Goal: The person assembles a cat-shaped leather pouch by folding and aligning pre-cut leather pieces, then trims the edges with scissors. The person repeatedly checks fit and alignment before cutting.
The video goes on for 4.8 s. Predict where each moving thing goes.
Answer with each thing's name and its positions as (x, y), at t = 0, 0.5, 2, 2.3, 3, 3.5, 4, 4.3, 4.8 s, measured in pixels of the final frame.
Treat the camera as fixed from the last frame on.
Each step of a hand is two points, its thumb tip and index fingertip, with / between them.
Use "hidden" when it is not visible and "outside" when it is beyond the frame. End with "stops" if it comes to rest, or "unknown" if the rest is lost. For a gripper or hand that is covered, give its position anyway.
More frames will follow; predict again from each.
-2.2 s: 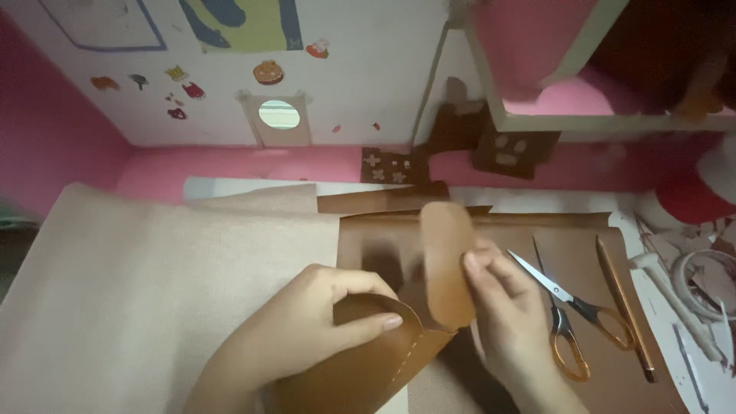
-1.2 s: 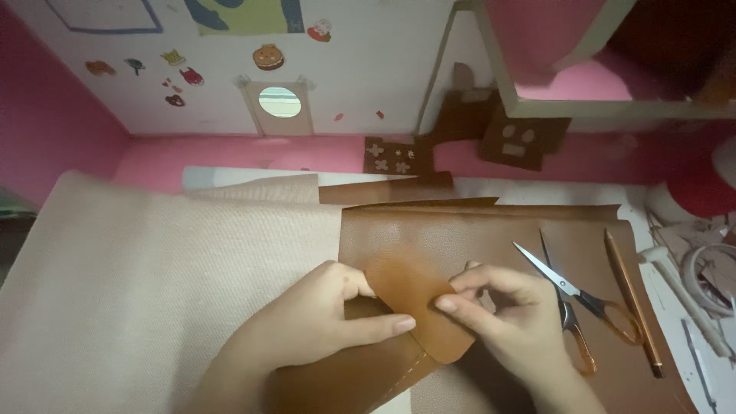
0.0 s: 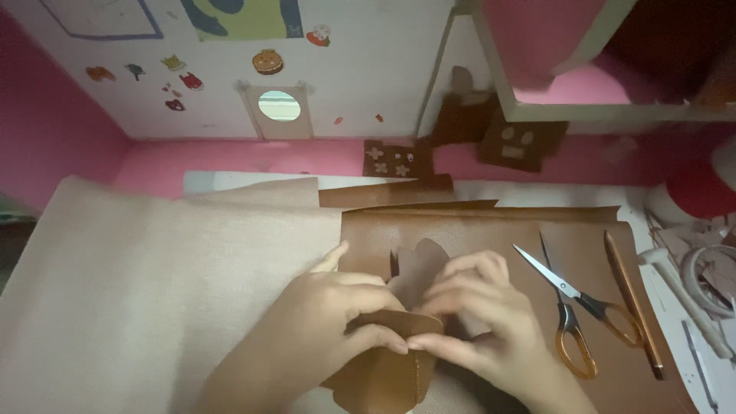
cat-shaped stitched brown leather pouch body: (391, 351) (394, 348) (424, 293) (422, 296) (419, 297) (417, 267) (398, 235) (416, 257) (420, 271)
rounded brown leather strip: (397, 322) (389, 318) (368, 284) (368, 314) (371, 328) (369, 321) (399, 301) (407, 304) (390, 317)
left hand: (404, 347)/(395, 335) (402, 333)/(400, 327) (381, 299)/(385, 297) (378, 297)/(372, 326) (397, 318)/(399, 313) (387, 297)/(388, 289) (401, 281)/(396, 271) (412, 292)/(409, 284) (411, 307)/(406, 306)
right hand: (411, 355)/(426, 317) (447, 288)/(443, 282) (429, 309)/(427, 267) (430, 316)/(413, 271) (433, 308)/(407, 282) (448, 282)/(477, 242) (439, 303)/(434, 322) (443, 306)/(447, 289) (425, 318)/(430, 311)

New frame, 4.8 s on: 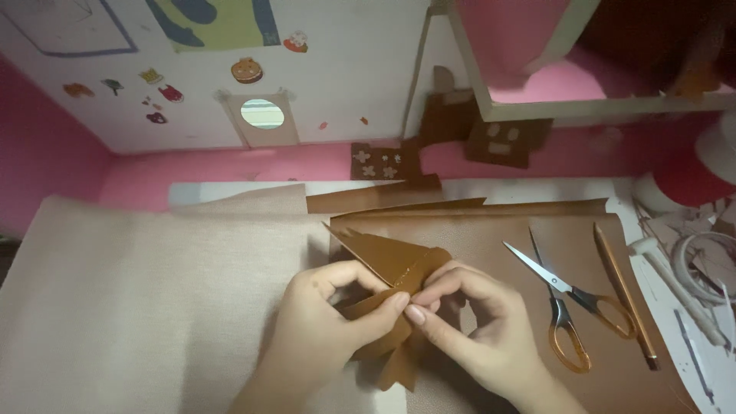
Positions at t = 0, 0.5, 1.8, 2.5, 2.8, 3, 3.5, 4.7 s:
cat-shaped stitched brown leather pouch body: (405, 274) (386, 282) (408, 228) (433, 225) (432, 222) (433, 226) (416, 241) (425, 243)
rounded brown leather strip: (377, 322) (380, 320) (407, 310) (423, 286) (434, 281) (445, 286) (452, 292) (458, 283)
left hand: (397, 310)/(391, 310) (394, 325)/(383, 327) (404, 294)/(398, 302) (336, 246)/(337, 231) (366, 271)/(371, 246) (377, 283)/(378, 256) (410, 311)/(395, 258) (394, 291)/(436, 311)
right hand: (413, 320)/(417, 313) (404, 314)/(389, 289) (426, 287)/(417, 305) (459, 259)/(453, 270) (475, 250)/(464, 261) (477, 253)/(466, 252) (477, 254)/(459, 253) (483, 248)/(475, 276)

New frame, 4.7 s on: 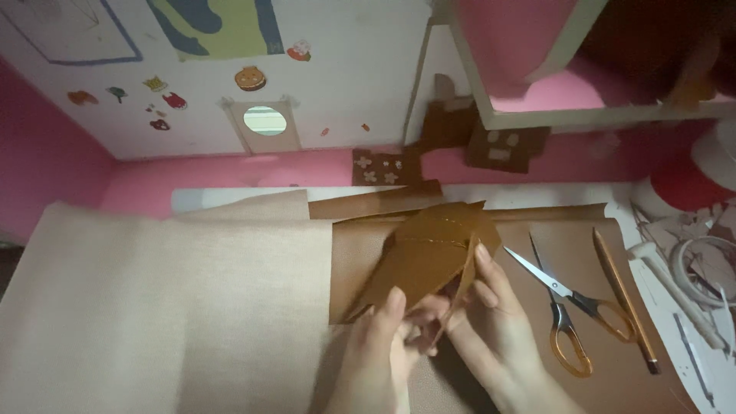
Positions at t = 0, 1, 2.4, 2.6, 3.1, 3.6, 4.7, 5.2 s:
cat-shaped stitched brown leather pouch body: (428, 247) (422, 245) (389, 278) (387, 268) (363, 256) (376, 255) (414, 243) (437, 299)
rounded brown leather strip: (460, 287) (405, 308) (389, 325) (391, 332) (405, 327) (452, 312) hidden hidden
left hand: (398, 295)/(439, 315) (400, 291)/(402, 286) (413, 340)/(426, 314) (323, 252)/(389, 264) (383, 284)/(390, 259) (386, 283)/(400, 270) (402, 296)/(406, 266) (374, 282)/(393, 249)
right hand: (485, 252)/(478, 281) (431, 296)/(425, 297) (429, 315)/(429, 299) (436, 298)/(435, 285) (446, 301)/(442, 292) (492, 275)/(486, 274) (418, 315)/(419, 293) (506, 251)/(486, 232)

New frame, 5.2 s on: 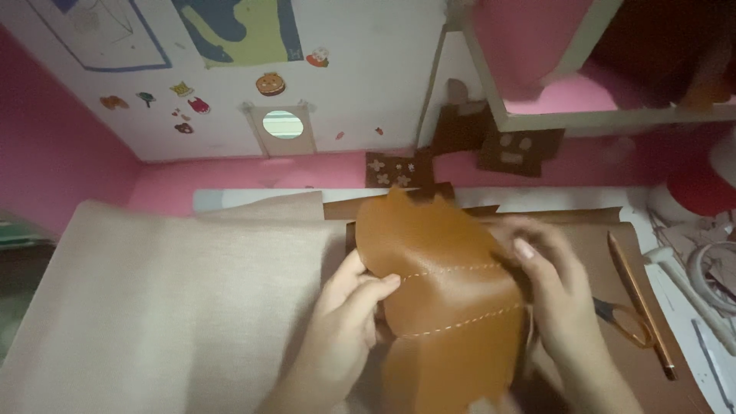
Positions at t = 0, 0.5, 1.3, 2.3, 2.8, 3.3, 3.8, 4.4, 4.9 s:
cat-shaped stitched brown leather pouch body: (449, 299) (411, 300) (395, 305) (387, 331) (387, 331) (387, 331) (387, 331) (463, 372) (435, 363)
rounded brown leather strip: hidden (524, 353) (517, 360) (476, 319) (483, 336) (479, 334) (484, 335) (580, 328) (489, 320)
left hand: (388, 281)/(406, 250) (385, 281)/(375, 228) (370, 295)/(326, 228) (423, 383)/(424, 329) (414, 384)/(437, 336) (426, 385)/(437, 337) (434, 393)/(437, 309) (455, 357)/(457, 332) (419, 338)/(424, 320)
right hand: (517, 253)/(497, 235) (468, 282)/(470, 257) (495, 279)/(476, 275) (509, 311)/(515, 307) (510, 338)/(524, 334) (505, 337)/(520, 311) (478, 355)/(492, 329) (590, 309)/(572, 295) (503, 310)/(489, 292)

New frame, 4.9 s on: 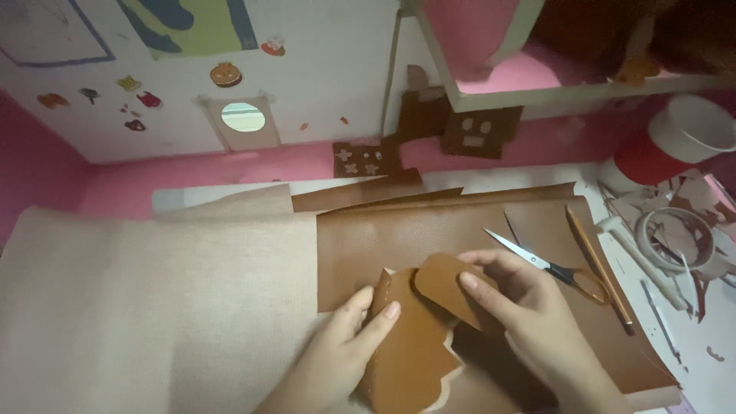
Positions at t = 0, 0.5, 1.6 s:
cat-shaped stitched brown leather pouch body: (408, 339) (423, 348) (415, 341)
rounded brown leather strip: (458, 293) (476, 279) (447, 276)
left hand: (390, 315)/(396, 299) (402, 334)/(401, 295) (392, 318)/(394, 273)
right hand: (469, 283)/(457, 267) (475, 266)/(458, 250) (470, 276)/(447, 263)

